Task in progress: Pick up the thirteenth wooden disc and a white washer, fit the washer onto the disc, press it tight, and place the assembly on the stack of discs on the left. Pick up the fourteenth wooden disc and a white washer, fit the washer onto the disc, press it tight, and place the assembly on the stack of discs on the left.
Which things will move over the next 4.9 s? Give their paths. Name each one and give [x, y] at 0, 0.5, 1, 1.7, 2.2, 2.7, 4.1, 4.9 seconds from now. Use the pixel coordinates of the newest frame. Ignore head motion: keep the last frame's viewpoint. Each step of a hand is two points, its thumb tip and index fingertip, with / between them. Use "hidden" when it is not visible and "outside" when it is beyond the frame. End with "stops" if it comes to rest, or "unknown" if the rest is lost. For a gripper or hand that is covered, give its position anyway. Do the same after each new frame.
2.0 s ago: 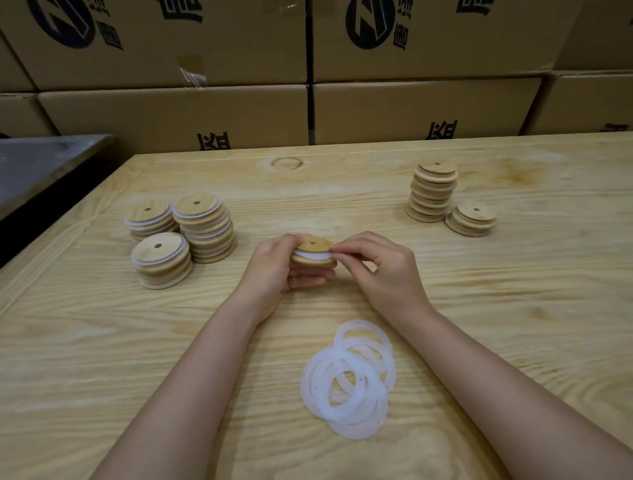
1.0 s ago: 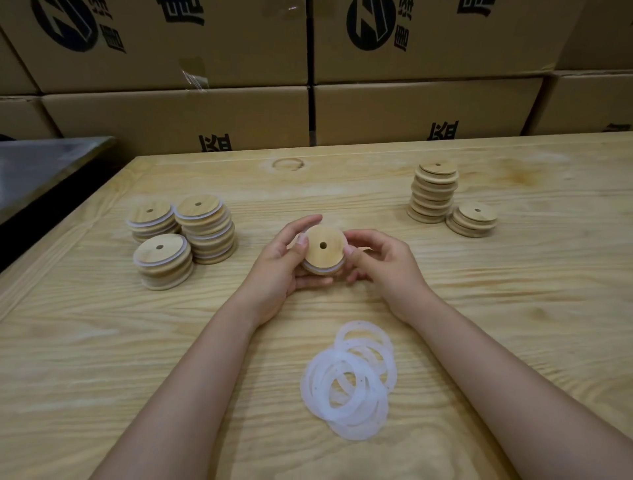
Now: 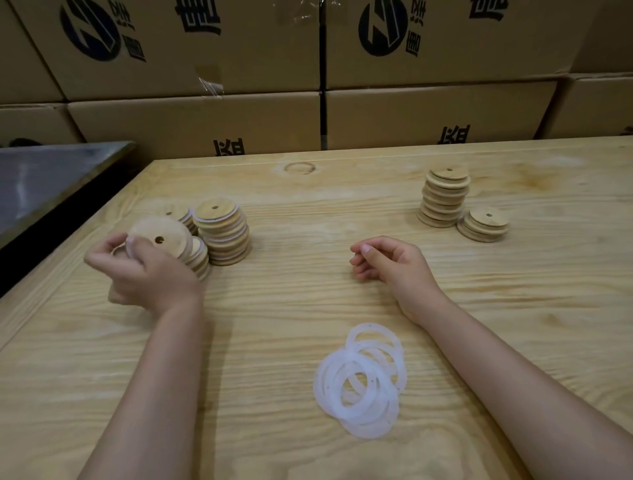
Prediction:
wooden disc with white washer: [159, 241] [167, 242] [177, 243] stops
wooden disc with center hole: [487, 220] [487, 220] [487, 220] [487, 220] [482, 220] [480, 232] [304, 248] [308, 250]
wooden disc with center hole: [482, 233] [482, 233] [482, 233] [482, 233] [482, 233] [463, 242] [475, 241] [475, 241]
white ring washer: [352, 389] [352, 389] [352, 389] [352, 389] [352, 389] [352, 389] [354, 388] [358, 324]
pile of white ring washers: [361, 381] [361, 381] [361, 381] [361, 381] [361, 381] [361, 381] [362, 387] [360, 332]
left hand: [127, 249]/[118, 245] [137, 247]/[128, 252] [206, 220]/[174, 205] [301, 256]/[304, 256] [300, 257]/[304, 257] [299, 257]/[303, 258] [299, 245]/[298, 236] [306, 247]/[303, 236]
right hand: [361, 248]/[351, 252] [362, 248]/[351, 252] [363, 248]/[352, 253] [461, 244]/[487, 211] [467, 243]/[486, 225] [461, 239]/[483, 224] [345, 382]/[332, 352] [346, 314]/[355, 302]

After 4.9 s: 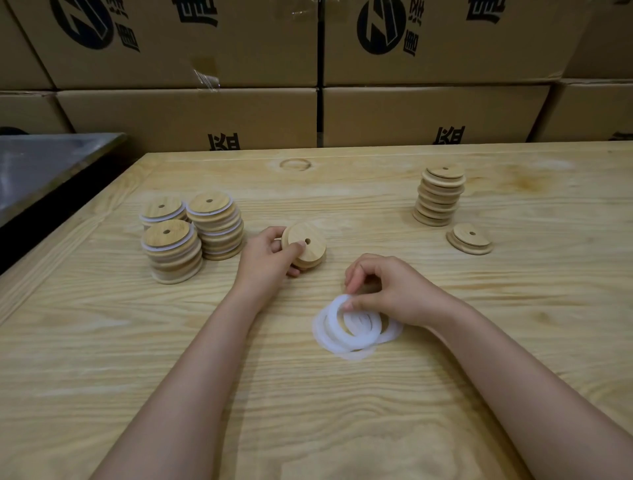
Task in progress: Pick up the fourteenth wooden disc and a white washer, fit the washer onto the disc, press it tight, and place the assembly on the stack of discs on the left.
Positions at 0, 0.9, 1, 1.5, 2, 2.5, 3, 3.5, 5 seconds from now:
wooden disc with center hole: [305, 244] [331, 249] [333, 251] [339, 257] [344, 256] [344, 256] [344, 254] [338, 252] [331, 242]
white ring washer: [353, 321] [334, 264] [338, 261] [340, 255] [345, 257] [343, 258] [344, 257] [337, 255] [330, 244]
left hand: [301, 243]/[299, 232] [318, 240]/[328, 236] [320, 243]/[330, 236] [325, 240]/[324, 243] [343, 255]/[326, 243] [321, 240]/[321, 244] [322, 244]/[323, 248] [327, 247]/[315, 247] [314, 239]/[299, 245]
right hand: [341, 310]/[350, 298] [346, 249]/[348, 256] [351, 245]/[352, 248] [355, 241]/[359, 246] [356, 241]/[361, 246] [357, 241]/[360, 244] [362, 240]/[362, 245] [357, 248]/[358, 251] [348, 260]/[355, 265]

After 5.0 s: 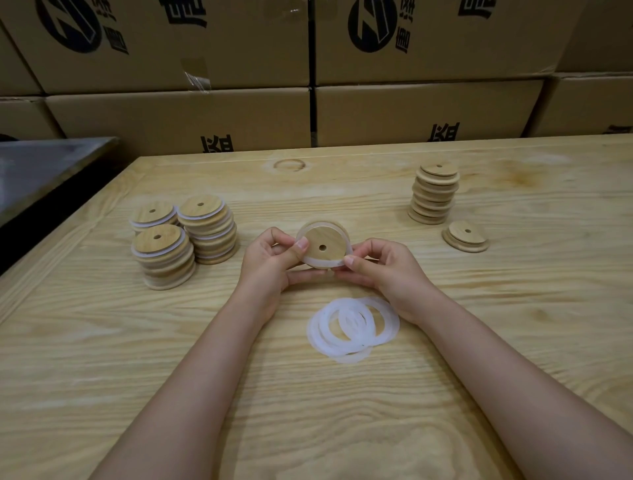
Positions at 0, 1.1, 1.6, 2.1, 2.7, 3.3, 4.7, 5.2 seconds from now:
left hand: [307, 241]/[292, 247] [301, 237]/[311, 229] [306, 239]/[313, 232] [329, 247]/[326, 241] [318, 241]/[324, 238] [319, 237]/[321, 233] [317, 241]/[315, 239] [309, 238]/[312, 238]
right hand: [342, 262]/[350, 267] [337, 262]/[341, 260] [337, 257]/[341, 263] [342, 257]/[346, 258] [339, 259]/[343, 264] stops

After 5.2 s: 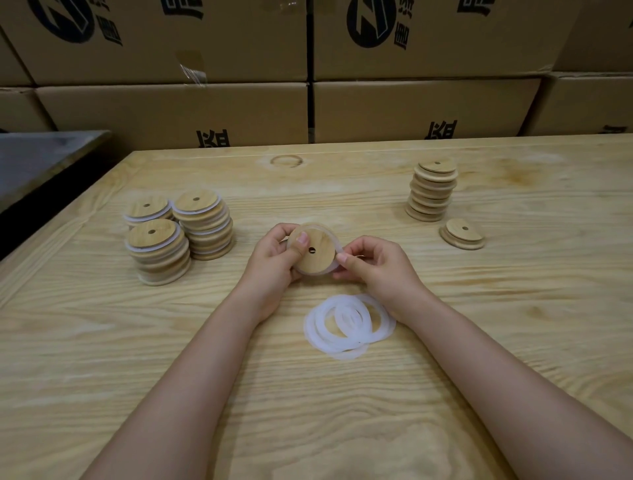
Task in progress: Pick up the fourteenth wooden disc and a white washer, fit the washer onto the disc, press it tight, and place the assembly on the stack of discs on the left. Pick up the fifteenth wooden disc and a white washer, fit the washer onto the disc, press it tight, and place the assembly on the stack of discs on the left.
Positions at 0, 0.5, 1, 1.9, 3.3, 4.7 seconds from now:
wooden disc with center hole: [314, 249] [313, 250] [314, 253] [284, 270] [204, 269] [204, 269]
wooden disc with center hole: [462, 234] [462, 234] [462, 234] [462, 234] [462, 234] [331, 251]
white ring washer: [315, 250] [314, 250] [314, 253] [286, 270] [203, 268] [203, 268]
left hand: [306, 234]/[310, 234] [303, 228]/[309, 230] [321, 231]/[322, 233] [303, 274]/[299, 241] [279, 259]/[294, 260] [326, 249]/[328, 246]
right hand: [336, 257]/[338, 261] [333, 254]/[339, 256] [322, 265]/[326, 245] [339, 247]/[333, 249] [409, 213]/[408, 217] [321, 277]/[328, 243]

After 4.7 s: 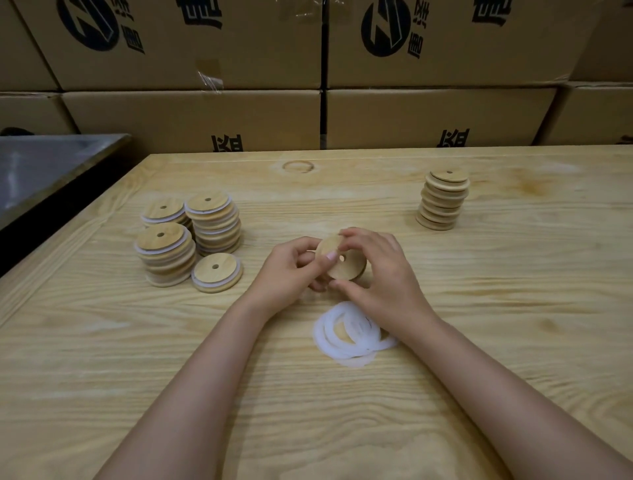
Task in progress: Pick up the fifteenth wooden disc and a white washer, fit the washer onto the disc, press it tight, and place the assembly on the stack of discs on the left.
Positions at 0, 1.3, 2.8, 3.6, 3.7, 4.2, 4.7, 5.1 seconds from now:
wooden disc with center hole: [342, 258] [333, 255] [341, 259] [342, 256] [341, 255] [330, 257] [326, 253] [326, 249]
white ring washer: [351, 330] [352, 269] [343, 259] [344, 257] [343, 256] [330, 261] [327, 255] [328, 250]
left hand: [336, 256]/[338, 252] [326, 253]/[319, 237] [320, 246]/[317, 253] [318, 262]/[315, 261] [317, 261]/[315, 258] [328, 246]/[330, 236] [316, 240]/[317, 237] [314, 237]/[315, 234]
right hand: [331, 282]/[338, 250] [356, 250]/[359, 253] [360, 249]/[362, 252] [361, 258]/[364, 259] [362, 257]/[365, 259] [350, 258]/[352, 257] [348, 259]/[349, 262] [343, 261]/[345, 263]

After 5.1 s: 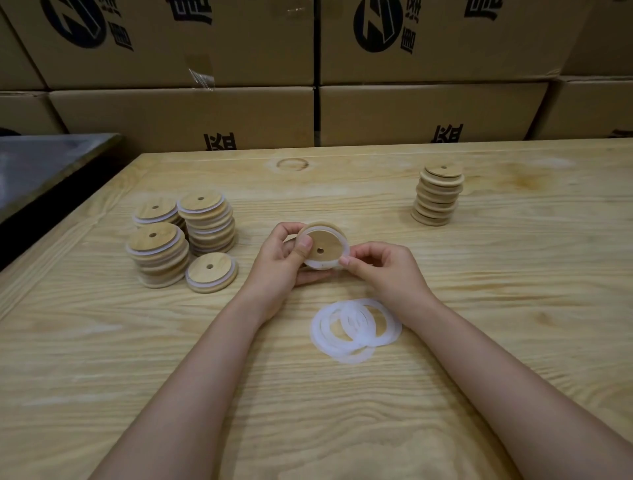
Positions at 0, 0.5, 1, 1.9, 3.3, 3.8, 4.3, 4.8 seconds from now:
wooden disc with center hole: [321, 246] [320, 245] [336, 244] [327, 247] [324, 246] [322, 244] [323, 254] [323, 256]
white ring washer: [323, 247] [321, 246] [337, 246] [328, 248] [325, 247] [323, 244] [324, 253] [323, 256]
left hand: [309, 235]/[311, 232] [306, 233]/[307, 231] [325, 249]/[318, 239] [321, 247]/[323, 238] [318, 247]/[315, 239] [315, 241]/[315, 237] [315, 239]/[322, 233] [319, 250]/[326, 234]
right hand: [339, 258]/[341, 260] [338, 260]/[341, 266] [351, 249]/[356, 253] [348, 249]/[349, 255] [337, 259]/[342, 266] [338, 260]/[340, 266] [329, 263]/[336, 240] [334, 259]/[335, 242]

